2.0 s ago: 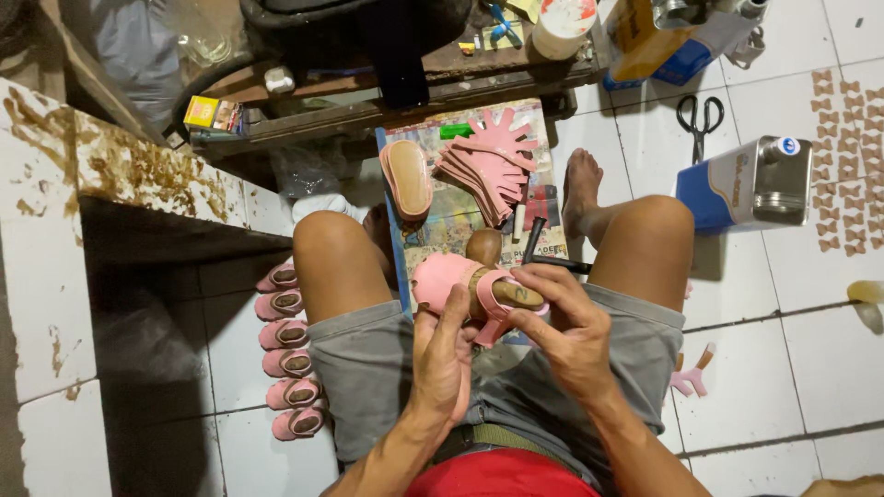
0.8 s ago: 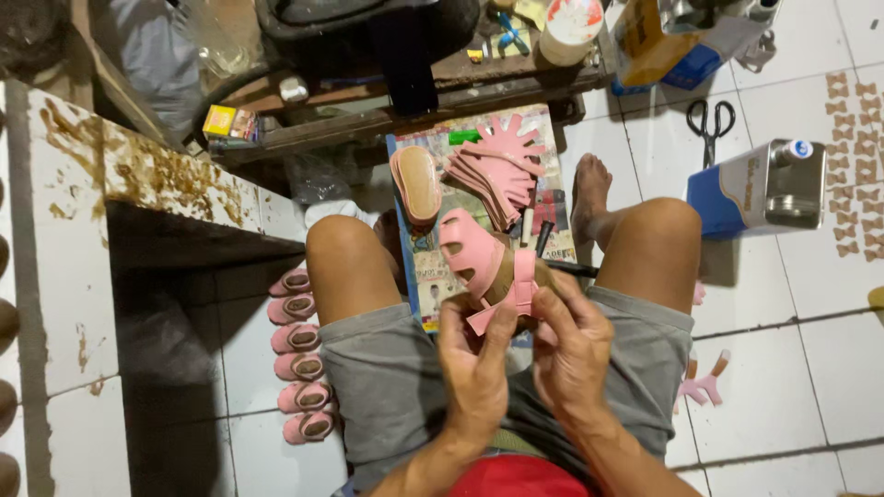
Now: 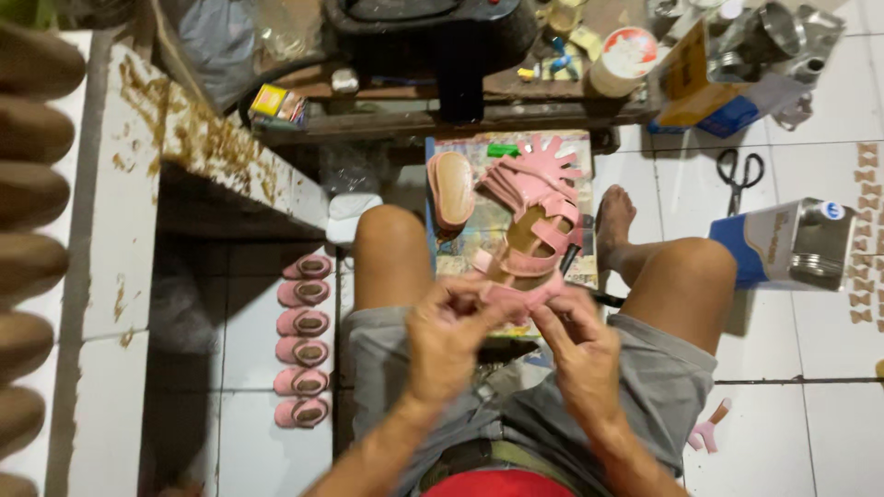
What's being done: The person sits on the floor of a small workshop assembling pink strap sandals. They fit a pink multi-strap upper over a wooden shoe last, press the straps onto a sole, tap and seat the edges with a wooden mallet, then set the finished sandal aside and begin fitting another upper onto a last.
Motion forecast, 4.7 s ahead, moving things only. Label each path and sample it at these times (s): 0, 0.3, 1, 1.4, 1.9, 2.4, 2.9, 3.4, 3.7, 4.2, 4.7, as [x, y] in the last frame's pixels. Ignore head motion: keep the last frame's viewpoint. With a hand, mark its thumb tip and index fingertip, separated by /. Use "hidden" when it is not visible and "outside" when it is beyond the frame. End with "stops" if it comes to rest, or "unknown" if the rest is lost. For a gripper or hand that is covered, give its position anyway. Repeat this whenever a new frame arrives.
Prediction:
pink strap sandal on wooden last: [528, 257] [413, 297] [408, 303] [403, 302] [436, 331] [433, 343] [460, 309] [454, 300] [461, 321] [451, 311] [427, 316]
left hand: [507, 311]/[493, 298] [416, 301]/[410, 295] [405, 304]/[399, 299] [414, 327]/[407, 308] [418, 365]/[415, 330] [422, 372]/[404, 359] [413, 343]/[416, 345] [393, 339]/[448, 326] [418, 350]/[463, 339] [428, 353]/[410, 339] [425, 341]/[397, 335]
right hand: [539, 310]/[541, 296] [435, 309]/[430, 273] [414, 284]/[413, 275] [415, 312]/[414, 276] [425, 358]/[436, 312] [431, 325]/[427, 312] [463, 295]/[439, 269] [432, 254]/[427, 276] [438, 278]/[450, 288] [459, 328]/[446, 263] [425, 295]/[422, 282]

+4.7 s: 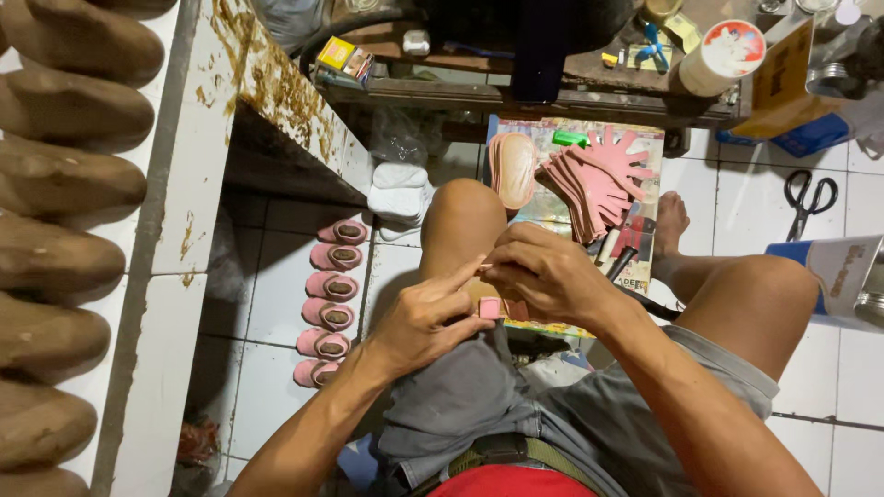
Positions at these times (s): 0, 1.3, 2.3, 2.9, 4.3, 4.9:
pink strap sandal on wooden last: [492, 300] [548, 263] [515, 271] [490, 266] [423, 239] [459, 254]
left hand: [486, 325]/[457, 315] [528, 325]/[491, 236] [508, 284]/[515, 239] [482, 253]/[497, 232] [413, 231]/[459, 208] [440, 222]/[455, 204]
right hand: [494, 278]/[493, 264] [571, 300]/[542, 249] [531, 277]/[530, 233] [517, 254]/[509, 215] [604, 273]/[615, 245] [613, 228]/[650, 196]

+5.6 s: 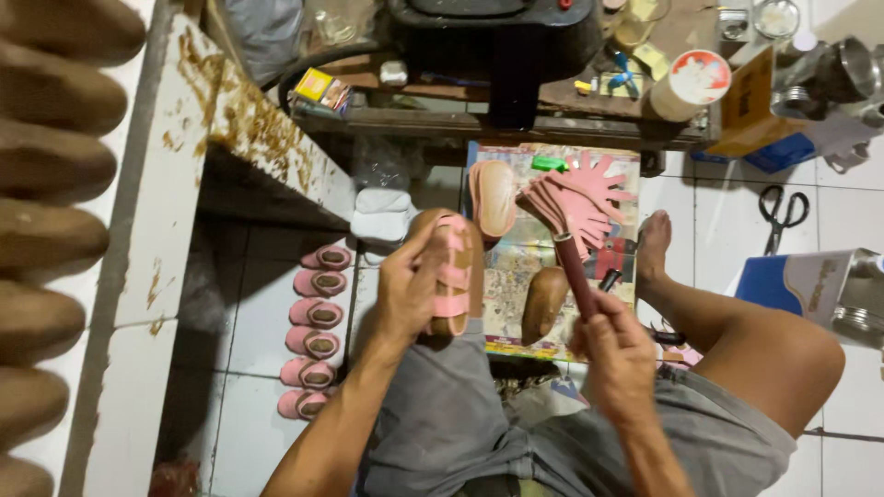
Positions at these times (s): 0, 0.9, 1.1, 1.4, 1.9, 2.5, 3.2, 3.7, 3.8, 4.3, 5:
pink strap sandal on wooden last: [450, 273] [458, 274] [466, 276] [470, 276] [465, 277] [462, 280] [460, 282] [455, 292] stops
reddish-brown tube tapping tool with pale handle: [577, 280] [518, 300] [472, 308] [488, 304] [478, 306] [528, 290] [498, 289] [483, 283] [500, 287] [517, 289] [517, 287]
left hand: [439, 241]/[450, 222] [462, 236]/[467, 222] [465, 238]/[472, 224] [466, 241]/[475, 230] [461, 240]/[464, 225] [465, 243]/[468, 226] [453, 243]/[472, 234] [477, 311]/[481, 247] [477, 311]/[481, 251] [476, 313]/[484, 257] [472, 306]/[480, 241]
right hand: [594, 314]/[586, 292] [524, 318]/[513, 288] [509, 324]/[498, 295] [513, 325]/[508, 294] [503, 332]/[498, 303] [539, 306]/[530, 276] [507, 302]/[501, 274] [513, 299]/[507, 270] [519, 298]/[512, 270] [521, 302]/[514, 273] [521, 296]/[518, 267]

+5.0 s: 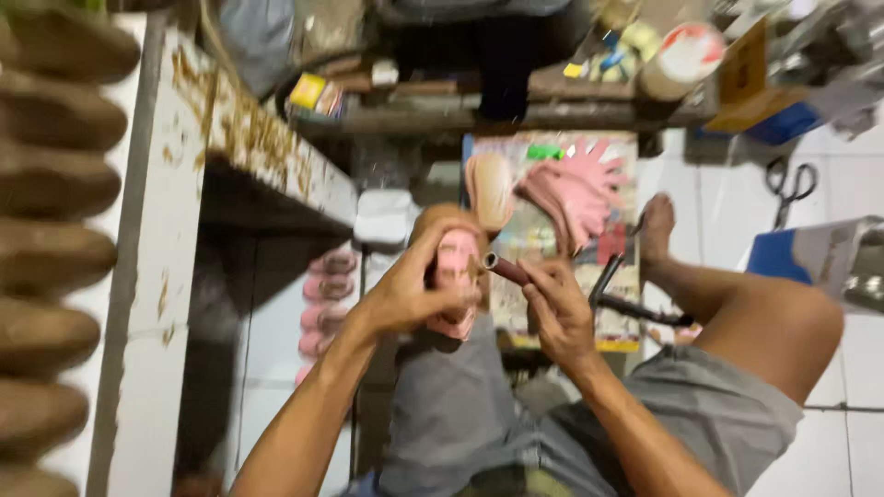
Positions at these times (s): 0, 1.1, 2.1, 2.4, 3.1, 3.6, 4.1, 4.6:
pink strap sandal on wooden last: [456, 280] [458, 262] [468, 284] [472, 295] [475, 285] [538, 314] [474, 310] [482, 309]
reddish-brown tube tapping tool with pale handle: [517, 273] [510, 273] [510, 284] [497, 284] [508, 266] [495, 287] [543, 313] [503, 365]
left hand: [472, 293]/[476, 230] [479, 293]/[483, 229] [482, 308]/[486, 248] [482, 316]/[488, 257] [487, 307]/[488, 244] [594, 373]/[578, 294] [465, 264]/[480, 264] [471, 262]/[480, 267]
right hand: [522, 282]/[517, 254] [518, 283]/[512, 256] [526, 293]/[518, 265] [525, 299]/[518, 272] [529, 294]/[525, 267] [505, 310]/[530, 269] [551, 336]/[546, 307] [542, 359]/[534, 336]

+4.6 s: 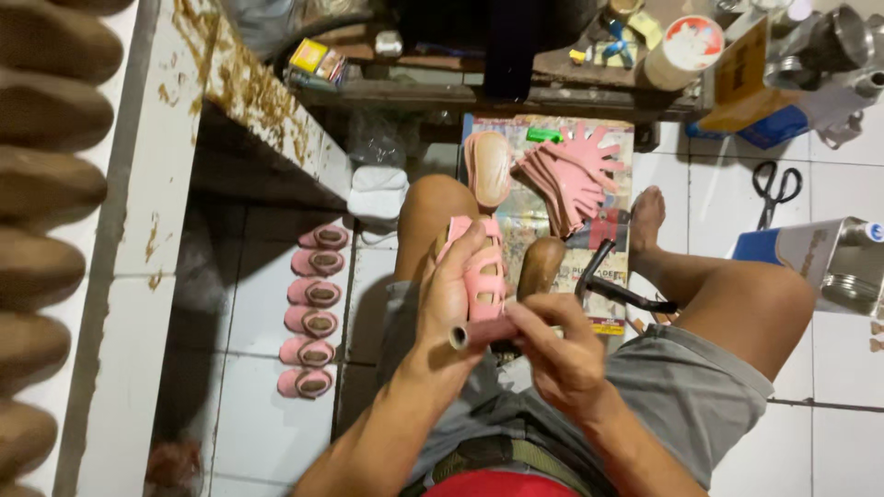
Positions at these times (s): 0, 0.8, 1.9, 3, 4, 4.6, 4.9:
pink strap sandal on wooden last: [478, 272] [472, 271] [444, 256] [441, 242] [445, 251] [447, 259] [450, 257]
reddish-brown tube tapping tool with pale handle: [495, 330] [506, 328] [488, 309] [485, 287] [466, 265] [466, 237] [479, 248]
left hand: [470, 224]/[479, 230] [468, 232]/[475, 232] [448, 225]/[421, 202] [441, 208]/[426, 184] [443, 217]/[438, 195] [448, 227]/[440, 196] [441, 218]/[441, 196]
right hand: [533, 327]/[527, 301] [525, 332]/[522, 306] [508, 312]/[500, 285] [499, 294]/[489, 265] [492, 280]/[481, 251] [497, 256]/[489, 227] [508, 261]/[503, 233]

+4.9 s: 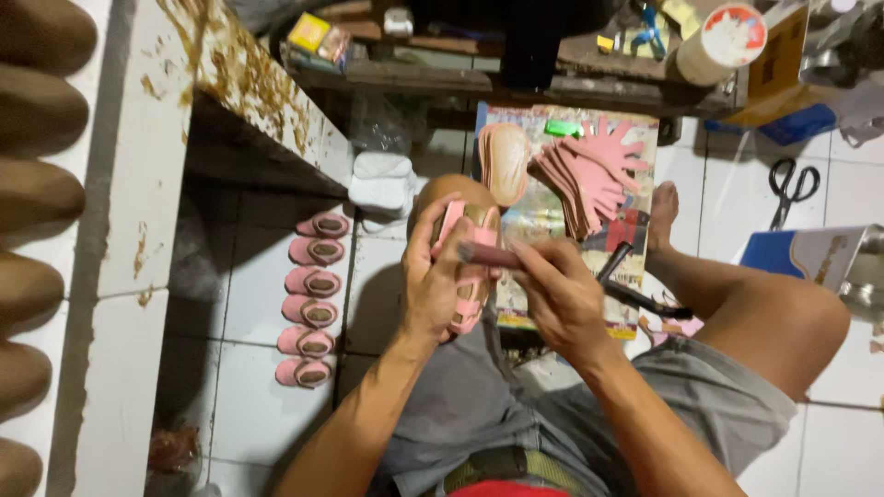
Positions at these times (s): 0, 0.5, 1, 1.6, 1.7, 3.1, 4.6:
pink strap sandal on wooden last: [468, 268] [466, 269] [465, 268] [528, 296] [544, 303] [455, 308] [429, 361]
reddish-brown tube tapping tool with pale handle: [499, 257] [505, 244] [576, 264] [621, 385] [623, 411] [580, 287] [554, 285]
left hand: [461, 227]/[459, 200] [463, 228]/[462, 202] [471, 238]/[463, 201] [441, 225]/[554, 218] [466, 213]/[582, 240] [449, 302]/[455, 264] [397, 366]/[434, 305]
right hand: [529, 271]/[526, 243] [526, 259]/[521, 230] [573, 276]/[568, 253] [551, 336]/[580, 298] [562, 338]/[595, 310] [581, 274]/[586, 261] [524, 330]/[514, 304]

